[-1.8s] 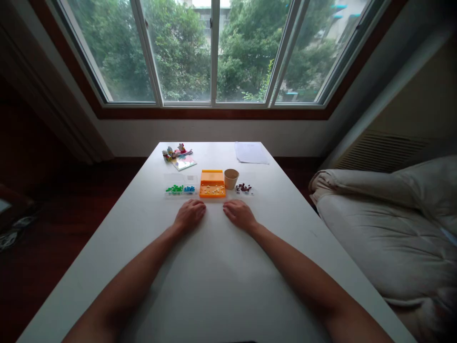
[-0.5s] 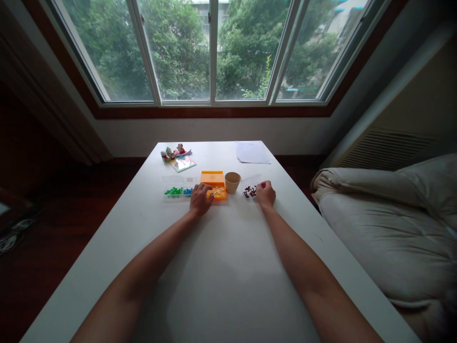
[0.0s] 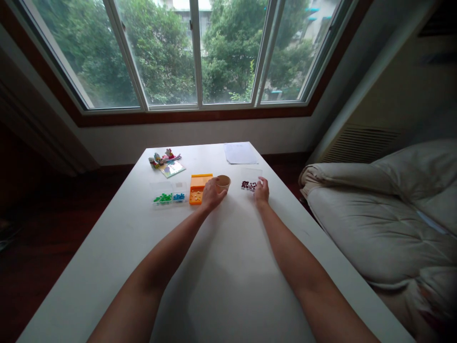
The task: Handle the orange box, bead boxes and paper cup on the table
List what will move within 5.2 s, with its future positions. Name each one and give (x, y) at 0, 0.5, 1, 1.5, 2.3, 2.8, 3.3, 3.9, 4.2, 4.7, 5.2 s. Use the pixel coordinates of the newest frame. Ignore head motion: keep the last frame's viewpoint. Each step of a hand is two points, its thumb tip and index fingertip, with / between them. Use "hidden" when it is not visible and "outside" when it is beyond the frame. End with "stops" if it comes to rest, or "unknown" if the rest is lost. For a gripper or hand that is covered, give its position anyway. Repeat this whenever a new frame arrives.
brown paper cup: (223, 185) (223, 195) (213, 206) stops
orange hinged box: (200, 189) (200, 189) (200, 189) (200, 189) (200, 189) (200, 189) (201, 188) (198, 180) (208, 174) (228, 175) (234, 175)
clear box for dark beads: (234, 188) (230, 186) (224, 184) (211, 197) (205, 196) (221, 183) (227, 184) (233, 185) hidden hidden hidden
left hand: (225, 190)/(220, 179) (223, 202)/(219, 199) (217, 211)/(210, 195) (222, 207)/(212, 192) (223, 210)/(220, 198) (220, 211)/(209, 190) (196, 203)/(196, 201) (196, 197)/(198, 197) (204, 195)/(205, 195) (214, 200)/(215, 193) (219, 206)/(210, 185)

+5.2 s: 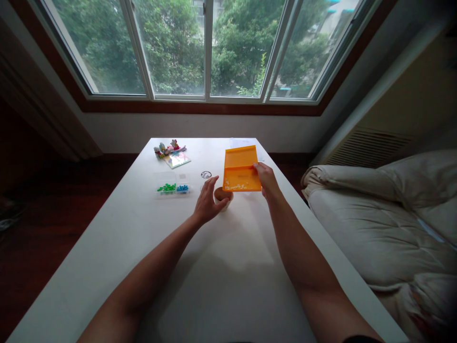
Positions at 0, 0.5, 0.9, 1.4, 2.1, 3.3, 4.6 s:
brown paper cup: (223, 199) (223, 198) (220, 198) (219, 198) (216, 199) (213, 198) (193, 189)
orange hinged box: (241, 170) (234, 170) (225, 170) (210, 187) (207, 185) (221, 181) (218, 197)
right hand: (254, 163)/(252, 166) (246, 165)/(246, 172) (236, 164)/(237, 170) (220, 175)/(223, 176) (215, 176)/(219, 176) (241, 168)/(239, 169) (226, 195)/(231, 196)

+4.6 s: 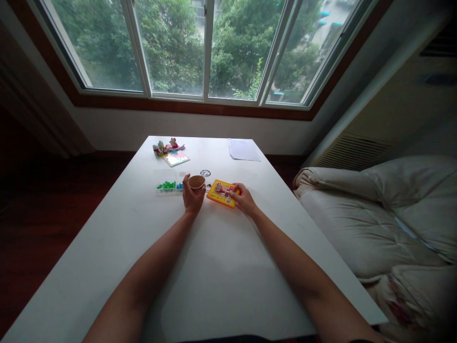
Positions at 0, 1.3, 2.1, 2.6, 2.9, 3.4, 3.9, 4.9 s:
brown paper cup: (197, 186) (201, 187) (202, 186) (206, 193) stops
clear box for blue beads: (180, 184) (180, 184) (180, 184) (180, 184) (180, 184) (183, 182) (194, 169) (200, 182)
left hand: (204, 186)/(190, 175) (209, 189)/(198, 179) (210, 190)/(199, 179) (195, 181)/(195, 175) (172, 180)/(173, 179) (185, 188)/(185, 187) (195, 177)/(198, 176) (209, 191)/(202, 184)
right hand: (229, 192)/(234, 192) (244, 183)/(244, 177) (237, 190)/(233, 181) (218, 198)/(222, 184) (229, 189)/(232, 178) (224, 195)/(224, 182) (234, 180)/(232, 174) (206, 177)/(209, 180)

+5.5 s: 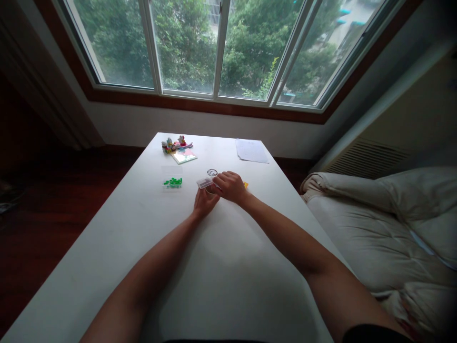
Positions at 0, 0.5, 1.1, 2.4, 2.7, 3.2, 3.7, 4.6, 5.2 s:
clear box for blue beads: (207, 182) (225, 173) (225, 183) (232, 180) (232, 178) (236, 178) stops
clear box for green beads: (172, 179) (172, 179) (172, 179) (172, 179) (182, 181) (196, 161) (223, 166) (215, 177) (212, 179)
left hand: (219, 195)/(210, 180) (219, 194)/(209, 177) (222, 194)/(216, 177) (164, 174)/(157, 167) (173, 176)/(172, 175) (185, 160)/(185, 162) (208, 168)/(211, 167) (221, 192)/(212, 176) (221, 193)/(216, 181)
right hand: (213, 182)/(218, 184) (233, 172)/(232, 167) (234, 178)/(227, 176) (240, 188)/(236, 178) (238, 184)/(238, 174) (236, 172)/(234, 167) (230, 161)/(225, 165) (221, 173)/(220, 168) (220, 177)/(218, 172)

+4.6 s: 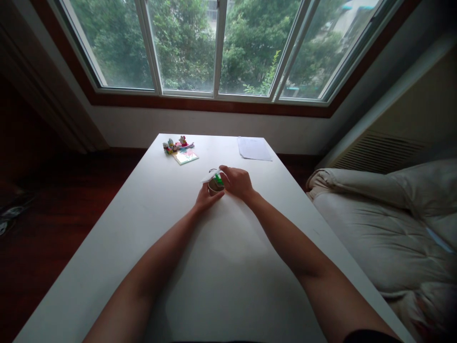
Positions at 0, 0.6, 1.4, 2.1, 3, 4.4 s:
orange hinged box: (236, 189) (236, 189) (236, 189) (236, 189) (234, 187) (187, 176)
clear box for dark beads: (236, 184) (236, 184) (236, 184) (236, 184) (234, 182) (187, 172)
clear box for blue beads: (236, 179) (236, 179) (236, 179) (236, 179) (234, 177) (187, 168)
clear box for green beads: (215, 179) (212, 181) (243, 170) (232, 168) (174, 180) (163, 175)
left hand: (223, 194)/(213, 177) (223, 195)/(217, 182) (218, 190)/(212, 174) (212, 167)/(213, 162) (174, 178)/(166, 173) (178, 186)/(176, 173)
right hand: (222, 174)/(220, 169) (220, 178)/(219, 173) (253, 167)/(253, 161) (249, 167)/(242, 159) (234, 191)/(239, 172) (194, 181)/(190, 162)

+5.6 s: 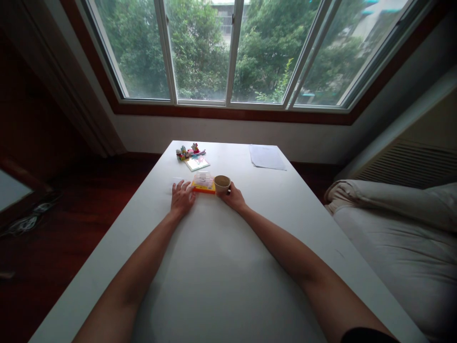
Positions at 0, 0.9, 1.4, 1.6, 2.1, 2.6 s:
brown paper cup: (222, 186) (211, 179) stops
left hand: (193, 194)/(196, 187) (189, 192)/(191, 189) (207, 205)/(208, 204) (219, 213)/(221, 205) (230, 225)/(229, 206) (228, 221)/(228, 206)
right hand: (219, 194)/(225, 185) (215, 188)/(216, 188) (221, 201)/(220, 199) (232, 210)/(230, 204) (233, 225)/(232, 209) (236, 225)/(235, 210)

